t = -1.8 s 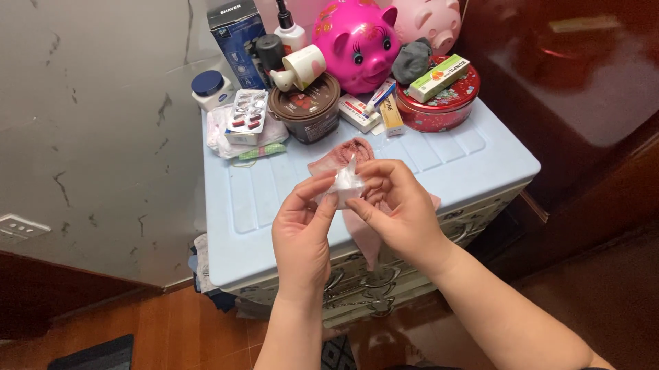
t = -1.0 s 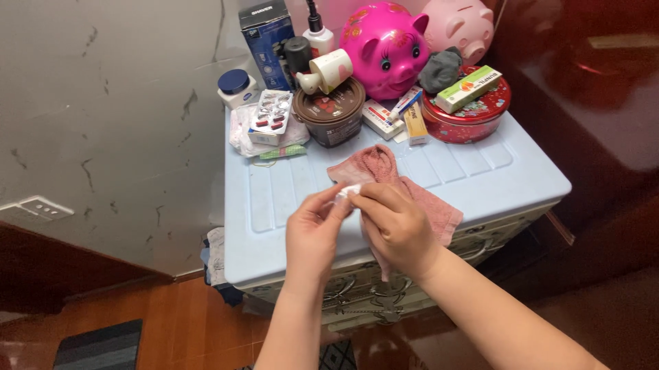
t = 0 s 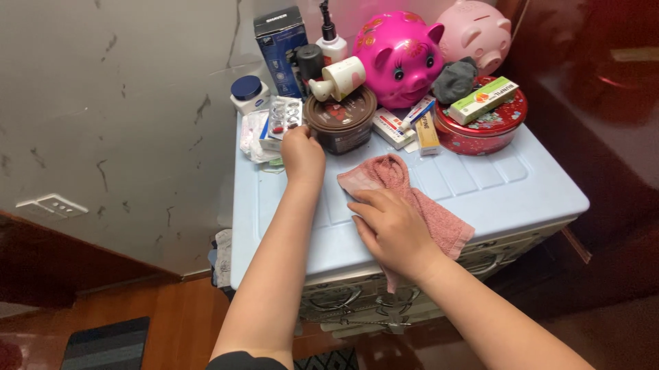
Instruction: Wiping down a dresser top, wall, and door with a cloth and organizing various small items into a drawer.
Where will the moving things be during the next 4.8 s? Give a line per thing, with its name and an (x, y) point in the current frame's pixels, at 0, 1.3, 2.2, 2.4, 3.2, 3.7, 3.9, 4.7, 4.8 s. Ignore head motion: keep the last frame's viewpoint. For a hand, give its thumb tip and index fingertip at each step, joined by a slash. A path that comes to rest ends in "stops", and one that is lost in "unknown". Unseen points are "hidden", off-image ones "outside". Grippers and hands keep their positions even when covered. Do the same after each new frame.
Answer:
pink towel: (410, 203) (535, 172) outside stops
dark gray sock: (455, 80) (519, 74) (611, 155) (563, 222) (552, 275) (618, 320) (607, 325) (584, 339) (574, 333)
wide cream plastic drawer: (391, 308) (391, 308) (441, 285) (427, 298) (488, 299) (570, 326) stops
left hand: (311, 137)/(311, 135) (495, 90)/(484, 69) (515, 197)/(516, 191) (496, 259)/(493, 253) (494, 296)/(493, 291) (553, 334)/(563, 331) (547, 343)/(561, 337) (534, 364)/(553, 341) (536, 360)/(553, 335)
right hand: (358, 220)/(354, 204) (532, 182)/(523, 174) (482, 283)/(478, 275) (466, 309)/(464, 297) (473, 324)/(473, 313) (592, 362)/(592, 351) (586, 360)/(596, 348) (581, 357)/(588, 346) (574, 350)/(576, 340)

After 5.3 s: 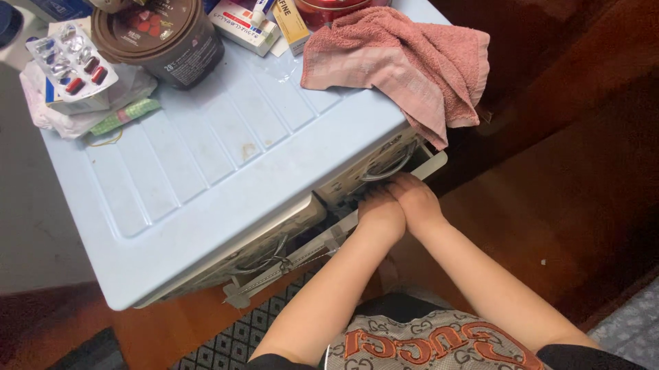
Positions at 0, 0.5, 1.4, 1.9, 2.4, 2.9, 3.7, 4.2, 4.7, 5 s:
pink towel: (406, 66) (406, 66) (406, 66) (316, 56) hidden hidden outside hidden hidden (455, 141)
wide cream plastic drawer: (342, 228) (338, 222) (291, 280) (291, 280) (291, 280) (291, 280) (291, 280) hidden hidden hidden
left hand: (394, 214)/(386, 190) (390, 235)/(384, 214) (356, 220)/(346, 186) (317, 173)/(293, 140) (416, 94)/(332, 36) outside (488, 37)/outside (505, 119)/(495, 54) (384, 252)/(410, 227) (256, 285)/(184, 288)
right hand: (394, 196)/(388, 182) (391, 210)/(388, 205) (365, 161)/(364, 158) (352, 76)/(349, 39) (418, 140)/(412, 66) (570, 62)/(576, 26) (556, 83)/(565, 45) (526, 154)/(514, 55) (332, 98)/(336, 17) (310, 113)/(307, 53)

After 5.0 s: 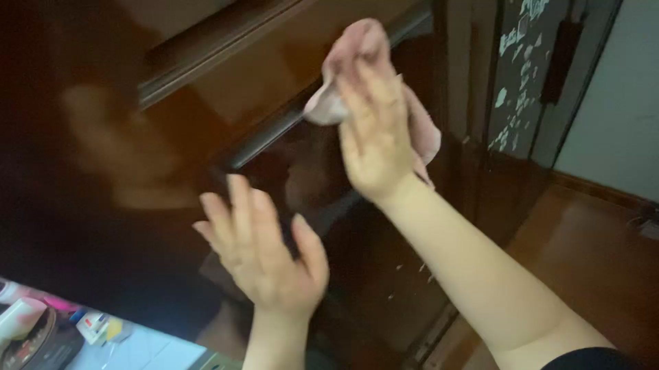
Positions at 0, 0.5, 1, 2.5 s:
pink towel: (373, 90) (239, 247) (171, 229) (35, 335)
left hand: (295, 220)/(254, 196) outside outside outside
right hand: (345, 121)/(340, 80) (224, 267)/(212, 235) (160, 258)/(145, 227) outside

